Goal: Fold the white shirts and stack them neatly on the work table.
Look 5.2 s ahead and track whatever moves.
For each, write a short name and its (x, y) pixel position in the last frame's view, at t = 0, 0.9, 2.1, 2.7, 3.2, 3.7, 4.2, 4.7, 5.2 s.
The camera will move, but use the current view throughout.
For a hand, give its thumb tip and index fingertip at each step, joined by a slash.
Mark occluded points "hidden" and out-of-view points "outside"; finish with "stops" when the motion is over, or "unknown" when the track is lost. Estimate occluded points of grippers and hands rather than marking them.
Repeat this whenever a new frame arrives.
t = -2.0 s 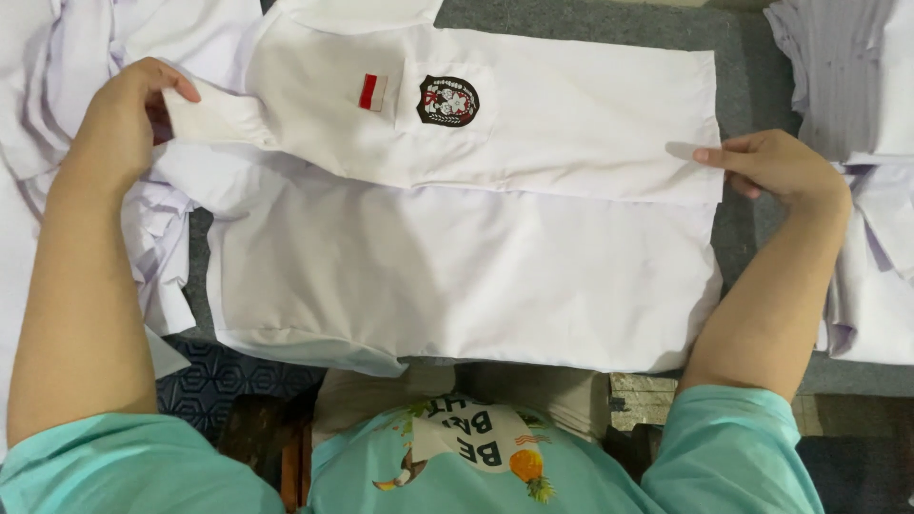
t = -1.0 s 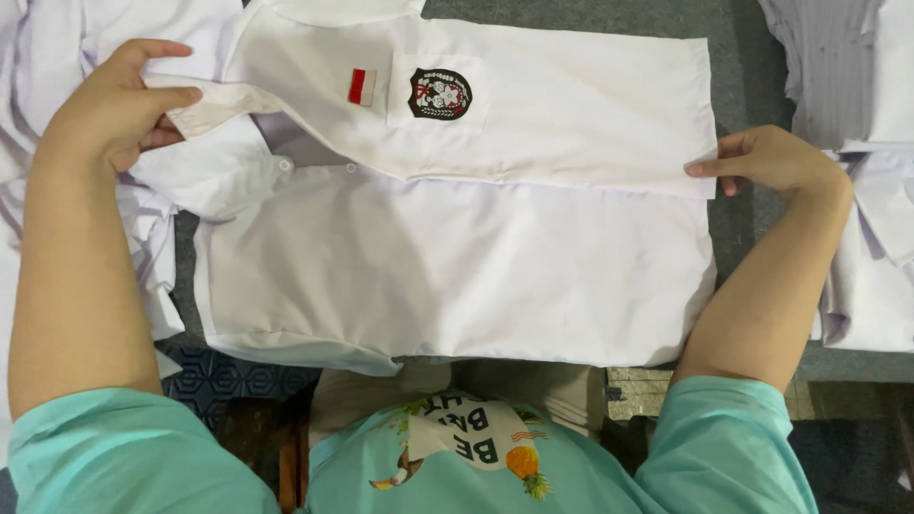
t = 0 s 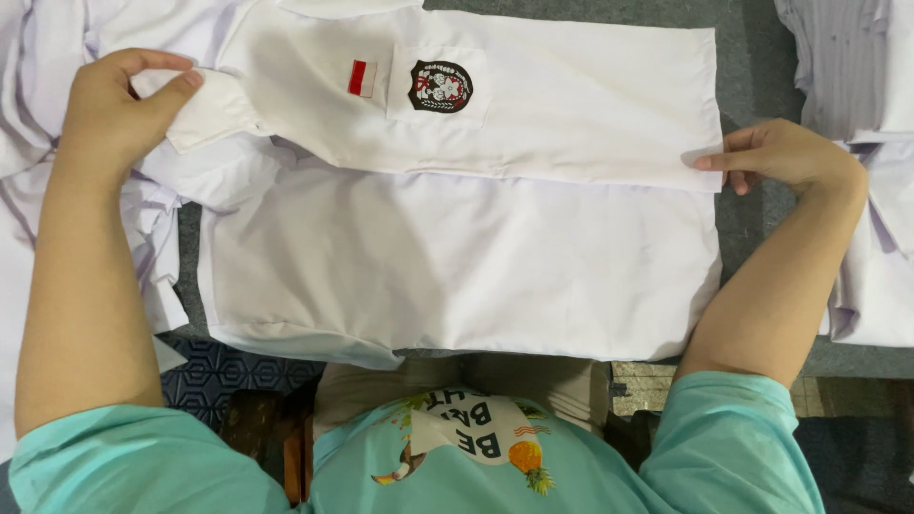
white short-sleeved shirt with crest and flag patch: (448, 178) (453, 174) (468, 167) (473, 166) (478, 160) (470, 168) (473, 157) (480, 151) (481, 152)
left hand: (195, 79)/(192, 71) (495, 177)/(490, 121) (504, 65)/(476, 16) (496, 49)/(469, 18) (481, 40)/outside (404, 17)/outside (471, 79)/(427, 30) (419, 107)/(391, 54) (279, 206)/(265, 185)
right hand: (693, 163)/(700, 177) (697, 179)/(718, 191) (716, 31)/(716, 38) (759, 18)/(768, 15) (577, 37)/(594, 6) (720, 22)/(756, 10) (680, 30)/(738, 3) (639, 112)/(662, 77) (751, 216)/(785, 205)

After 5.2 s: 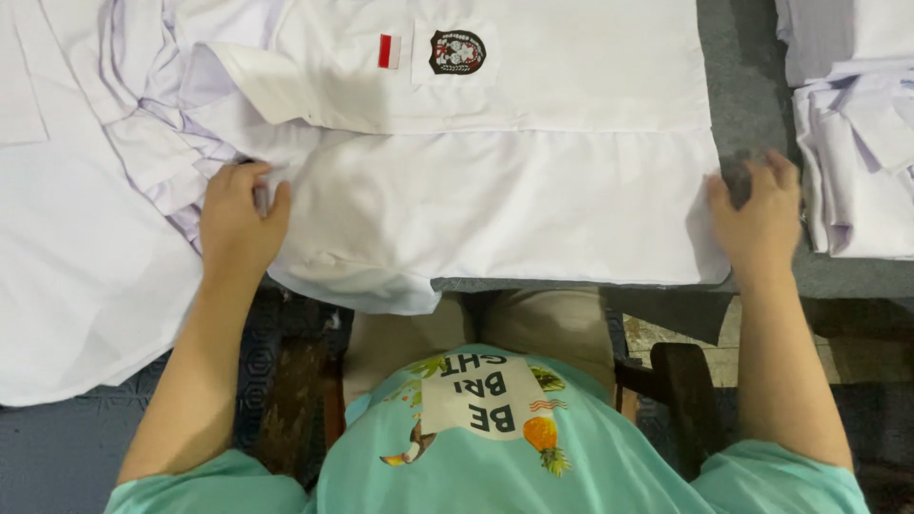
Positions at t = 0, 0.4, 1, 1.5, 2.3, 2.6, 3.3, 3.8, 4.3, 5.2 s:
white short-sleeved shirt with crest and flag patch: (463, 134) (460, 147) (463, 143) (460, 155) (445, 188) (454, 185) (495, 200) (486, 197) (480, 189) (474, 168)
left hand: (282, 188)/(268, 170) (270, 211)/(256, 241) (254, 216)/(251, 249) (267, 241)/(247, 281) (249, 248)/(242, 278) (260, 242)/(252, 262) (300, 265)/(294, 293) (285, 263)/(284, 280) (257, 164)/(249, 199) (320, 76)/(299, 79)
right hand: (714, 177)/(746, 166) (707, 238)/(729, 261) (722, 263)/(726, 286) (714, 297)/(710, 307) (688, 322)/(681, 341) (698, 310)/(723, 350) (731, 312)/(766, 363) (723, 332)/(756, 373) (771, 213)/(766, 219) (681, 112)/(710, 114)

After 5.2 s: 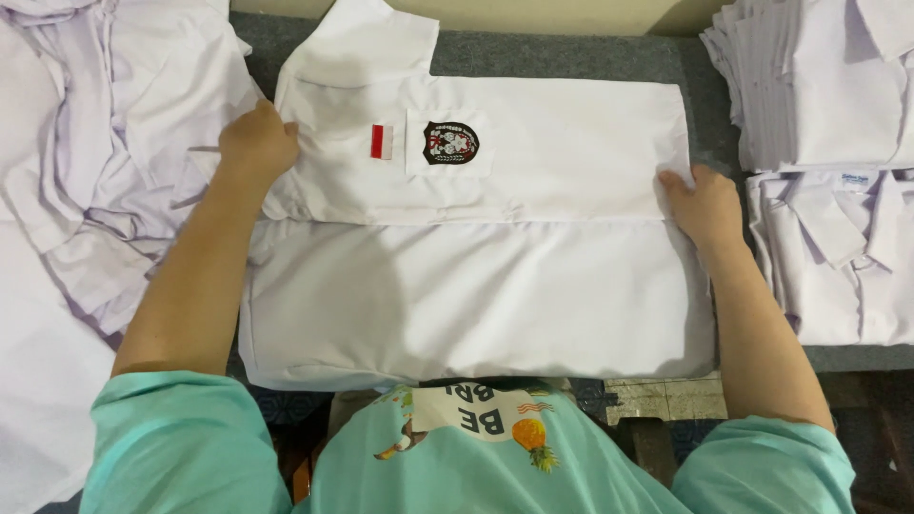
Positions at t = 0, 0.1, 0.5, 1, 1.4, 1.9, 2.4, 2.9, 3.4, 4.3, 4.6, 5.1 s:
white short-sleeved shirt with crest and flag patch: (460, 221) (460, 218) (457, 218) (459, 214) (461, 212) (465, 217) (476, 224) (467, 245) stops
left hand: (293, 124)/(269, 126) (292, 122)/(271, 124) (297, 78)/(272, 89) (304, 39)/(296, 57) (303, 34)/(286, 47) (301, 115)/(287, 128) (299, 158)/(282, 165) (255, 260)/(240, 252) (274, 231)/(251, 216) (213, 233)/(234, 230) (260, 201)/(251, 231) (254, 206)/(247, 237)
right hand: (667, 173)/(692, 174) (668, 168)/(693, 170) (671, 99)/(680, 135) (689, 92)/(689, 104) (696, 80)/(698, 89) (692, 170)/(718, 179) (722, 200)/(731, 219) (693, 226)/(709, 233) (684, 228)/(704, 241) (713, 226)/(716, 241) (713, 229)/(723, 241) (718, 231)/(731, 244)

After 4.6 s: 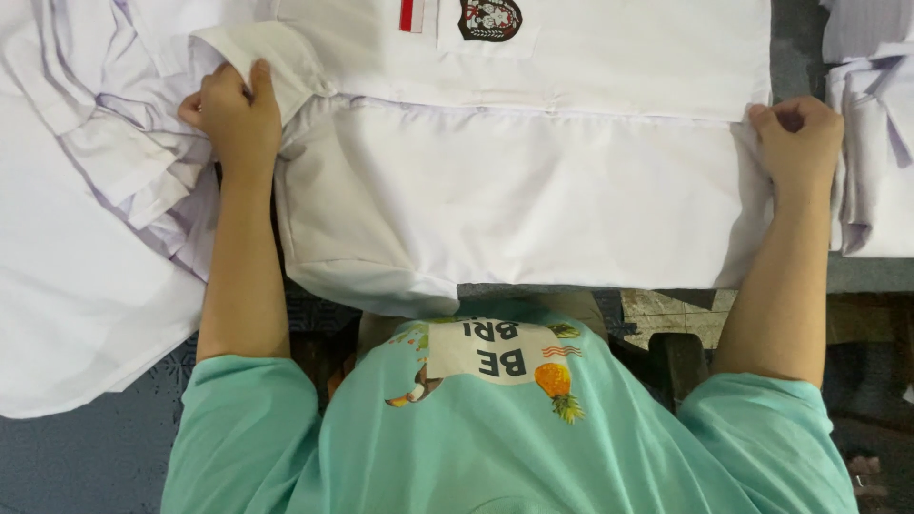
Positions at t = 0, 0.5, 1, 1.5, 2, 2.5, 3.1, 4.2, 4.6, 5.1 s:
white short-sleeved shirt with crest and flag patch: (497, 120) (497, 119) (497, 108) (495, 104) (495, 132) (492, 123) (497, 105) (497, 105) (485, 111) (478, 109)
left hand: (259, 64)/(252, 100) (252, 74)/(248, 109) (216, 70)/(138, 9) outside outside outside (380, 79)/(357, 27) (332, 183)/(310, 144) (291, 221)/(277, 245) (278, 228)/(257, 222)
right hand: (756, 106)/(765, 119) (761, 108)/(774, 122) (782, 96)/(798, 88) outside outside outside (702, 46)/(735, 15) (725, 179)/(749, 147) (740, 243)/(755, 266) (742, 253)/(762, 247)

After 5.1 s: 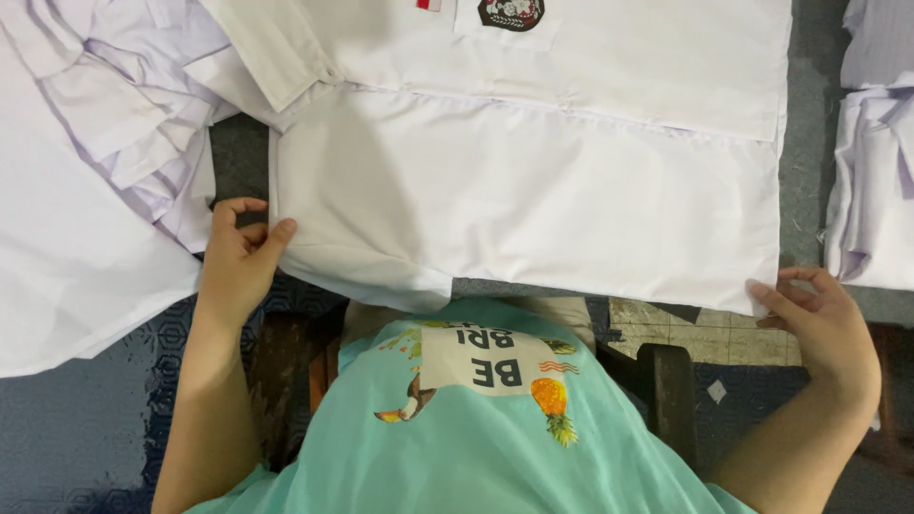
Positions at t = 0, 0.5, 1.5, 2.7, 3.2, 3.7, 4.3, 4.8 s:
white short-sleeved shirt with crest and flag patch: (507, 117) (509, 116) (545, 121) (552, 120) (560, 113) stops
left hand: (287, 221)/(265, 212) (313, 254)/(283, 239) (329, 133)/(333, 77) (381, 46)/(384, 35) (383, 66)/(396, 54) (395, 69)/(397, 71) (395, 66)/(409, 70) (393, 74)/(401, 79)
right hand: (753, 285)/(773, 281) (758, 299)/(776, 282) (701, 186)/(748, 133) (389, 109)/(390, 99) (396, 97)/(405, 91) (400, 87)/(412, 86) (405, 84)/(418, 94) (402, 85)/(419, 95)

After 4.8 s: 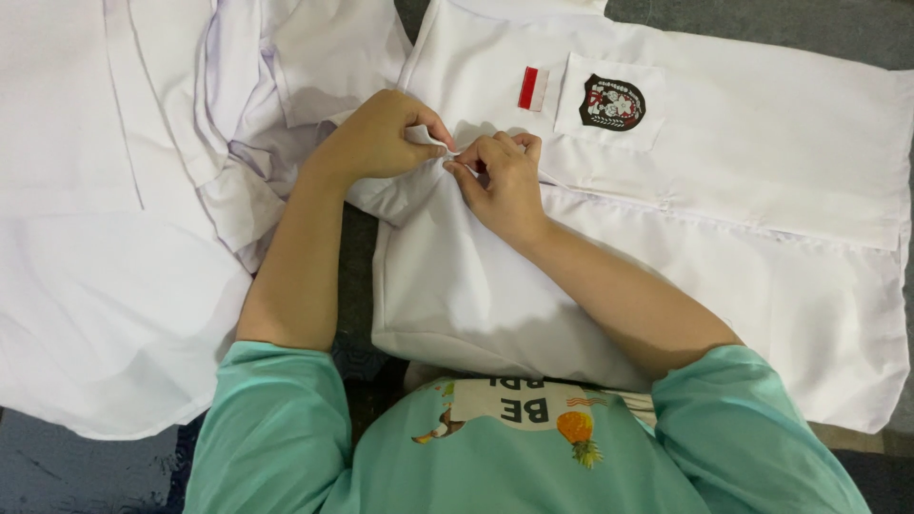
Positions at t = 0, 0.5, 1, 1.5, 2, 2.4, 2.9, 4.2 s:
left hand: (441, 151)/(449, 155) (437, 172)/(441, 162) (442, 171)/(440, 161) (446, 173)/(434, 163) (436, 171)/(423, 177) (441, 193)/(427, 192) (436, 163)/(442, 163) (433, 155)/(442, 153)
right hand: (450, 161)/(465, 171) (445, 169)/(458, 169) (448, 161)/(461, 167) (448, 167)/(452, 161) (448, 167)/(456, 172) (450, 172)/(457, 176) (460, 158)/(443, 167) (454, 155)/(440, 164)

